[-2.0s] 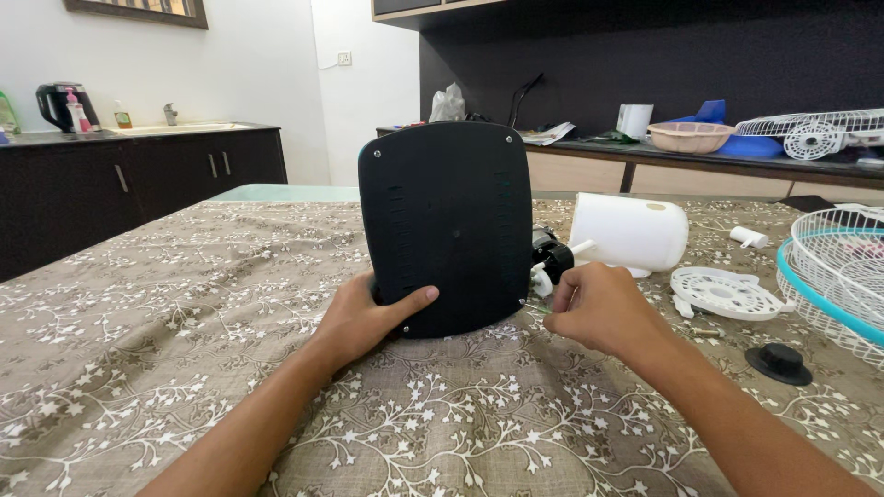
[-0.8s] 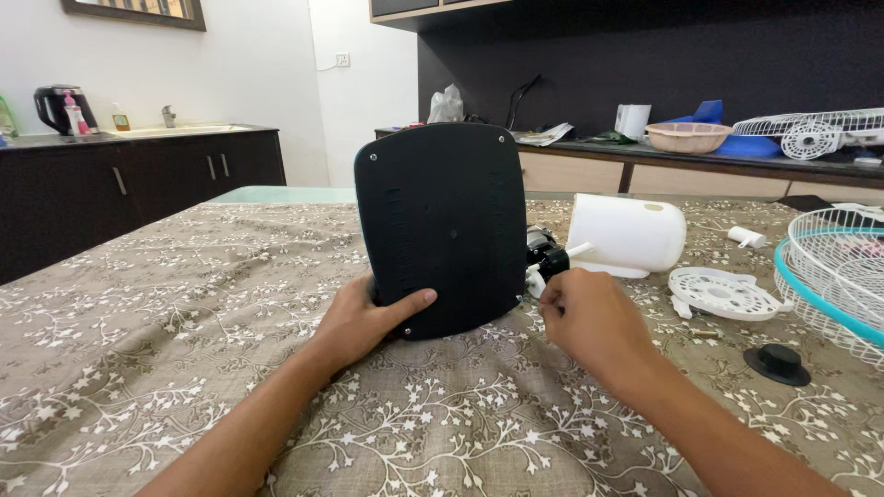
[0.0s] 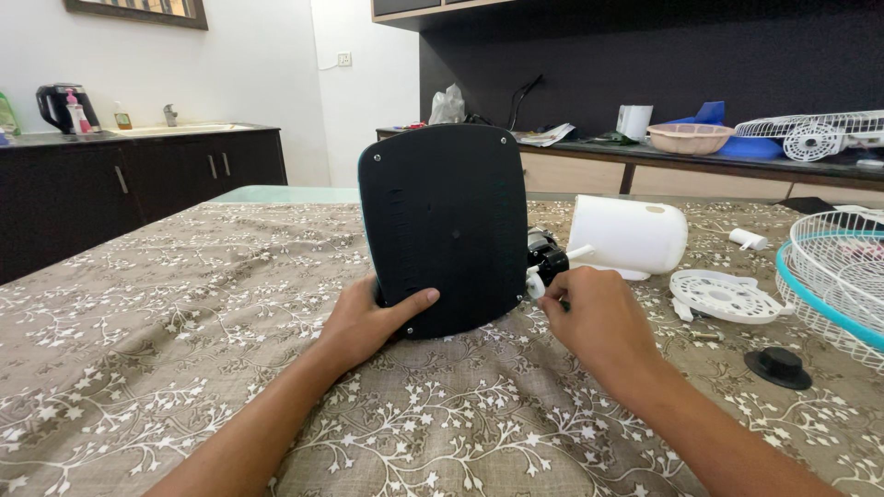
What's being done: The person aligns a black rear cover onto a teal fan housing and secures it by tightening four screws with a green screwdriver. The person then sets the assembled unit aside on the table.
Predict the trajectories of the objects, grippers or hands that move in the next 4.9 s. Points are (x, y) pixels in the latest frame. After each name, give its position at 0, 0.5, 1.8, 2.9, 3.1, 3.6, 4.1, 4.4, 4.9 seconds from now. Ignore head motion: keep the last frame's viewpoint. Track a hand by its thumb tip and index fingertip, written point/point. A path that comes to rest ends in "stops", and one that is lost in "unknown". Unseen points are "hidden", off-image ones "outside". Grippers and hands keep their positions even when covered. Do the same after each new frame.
right hand: (545, 307)/(548, 300) (549, 322)/(556, 305) (539, 300)/(547, 322) (538, 302)/(550, 314) (540, 323)/(555, 305) (545, 293)/(553, 311) (542, 317)/(547, 310) (535, 308)/(539, 308) (543, 321)/(555, 305)

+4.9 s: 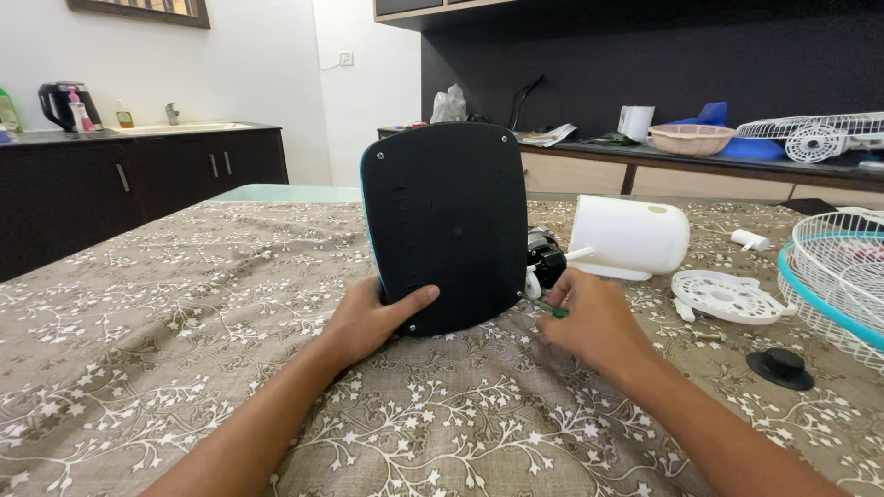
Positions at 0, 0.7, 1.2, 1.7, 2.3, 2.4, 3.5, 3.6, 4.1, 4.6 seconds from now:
green screwdriver: (557, 312) (540, 308) (558, 307) (541, 305) (555, 300) (556, 306) hidden hidden (536, 296) (543, 304)
right hand: (545, 320)/(557, 304) (539, 306)/(530, 322) (544, 308)/(552, 294) (544, 298)/(542, 320) (544, 307)/(548, 299) (541, 307)/(546, 300) (542, 305)/(544, 302) (541, 304)/(544, 302) (535, 300)/(543, 301) (534, 308)/(545, 312)

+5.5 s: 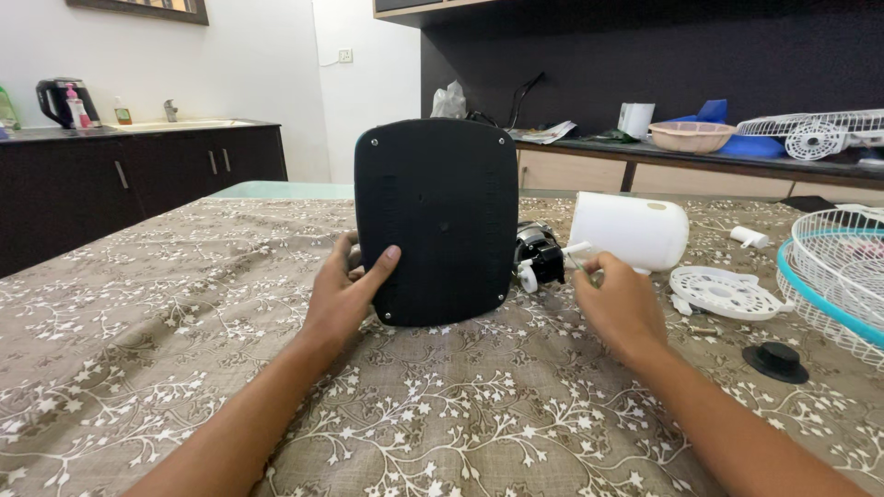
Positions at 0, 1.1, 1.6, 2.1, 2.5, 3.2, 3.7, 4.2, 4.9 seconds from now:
teal fan base with black cover: (437, 222) (361, 219) (349, 218) (334, 220) (309, 219) (284, 216) (270, 235) (290, 243) (291, 249)
green screwdriver: hidden (618, 295) (635, 307) (658, 324) stops
left hand: (393, 249)/(374, 236) (419, 252)/(298, 197) (418, 280)/(323, 197) (390, 270)/(312, 203) (327, 250)/(262, 197) (281, 228)/(224, 207) (264, 214)/(188, 191) (288, 229)/(255, 174) (432, 305)/(423, 301)
right hand: (578, 273)/(585, 274) (629, 309)/(630, 296) (617, 304)/(618, 292) (547, 290)/(589, 251) (534, 295)/(583, 235) (538, 293)/(572, 234) (532, 295)/(543, 241) (529, 305)/(546, 243) (526, 293)/(541, 248)

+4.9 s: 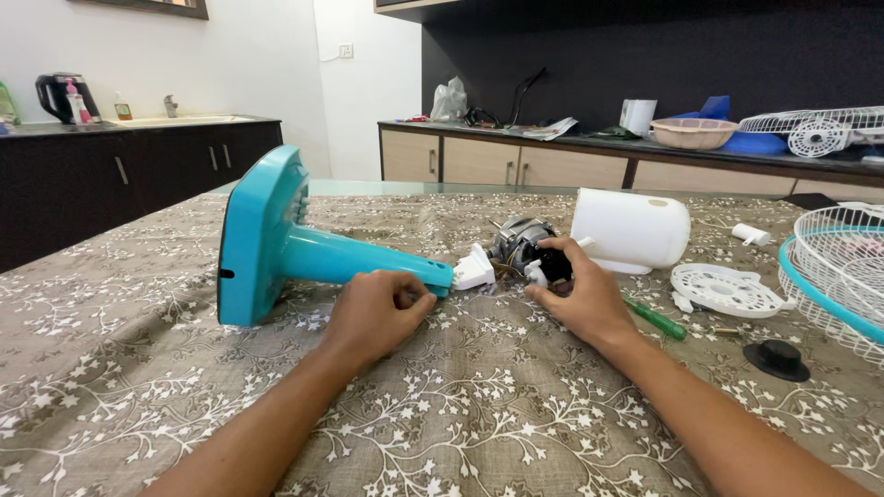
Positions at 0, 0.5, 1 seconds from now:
right hand: (525, 290)/(541, 245) (534, 274)/(551, 239) (543, 266)/(574, 230)

